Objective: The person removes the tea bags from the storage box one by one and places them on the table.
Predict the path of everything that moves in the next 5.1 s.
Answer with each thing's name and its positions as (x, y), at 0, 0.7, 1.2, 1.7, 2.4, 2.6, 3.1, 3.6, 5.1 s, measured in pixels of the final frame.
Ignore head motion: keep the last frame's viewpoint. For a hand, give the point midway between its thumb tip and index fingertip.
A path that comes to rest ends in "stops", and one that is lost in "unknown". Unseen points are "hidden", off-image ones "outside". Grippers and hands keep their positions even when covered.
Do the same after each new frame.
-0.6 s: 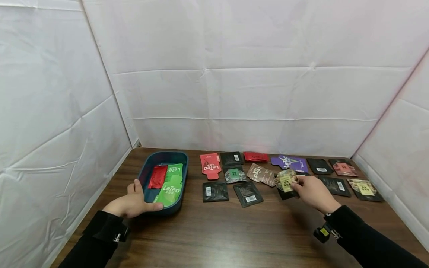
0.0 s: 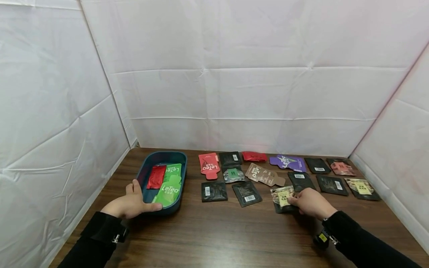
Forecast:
green bottle-shaped tea pouch: (167, 193) (167, 193) (167, 193) (167, 193) (159, 195) (158, 195) (151, 195) (151, 189) (282, 162)
right hand: (293, 202) (291, 202) (281, 192) (199, 165) (172, 197) (173, 196) (167, 193) (167, 191) (285, 167)

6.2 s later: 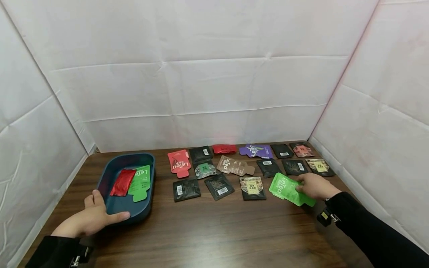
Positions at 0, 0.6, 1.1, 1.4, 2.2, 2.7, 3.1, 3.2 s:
green bottle-shaped tea pouch: (291, 191) (286, 189) (281, 189) stops
right hand: (294, 184) (287, 180) (266, 166) (201, 157) (137, 188) (135, 198) (130, 195) unknown

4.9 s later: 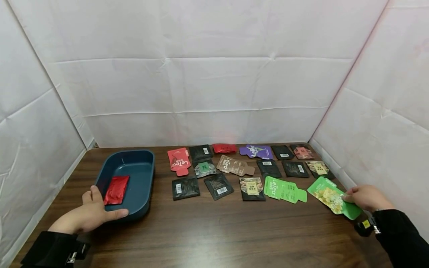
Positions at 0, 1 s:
right hand: (342, 194) (323, 169)

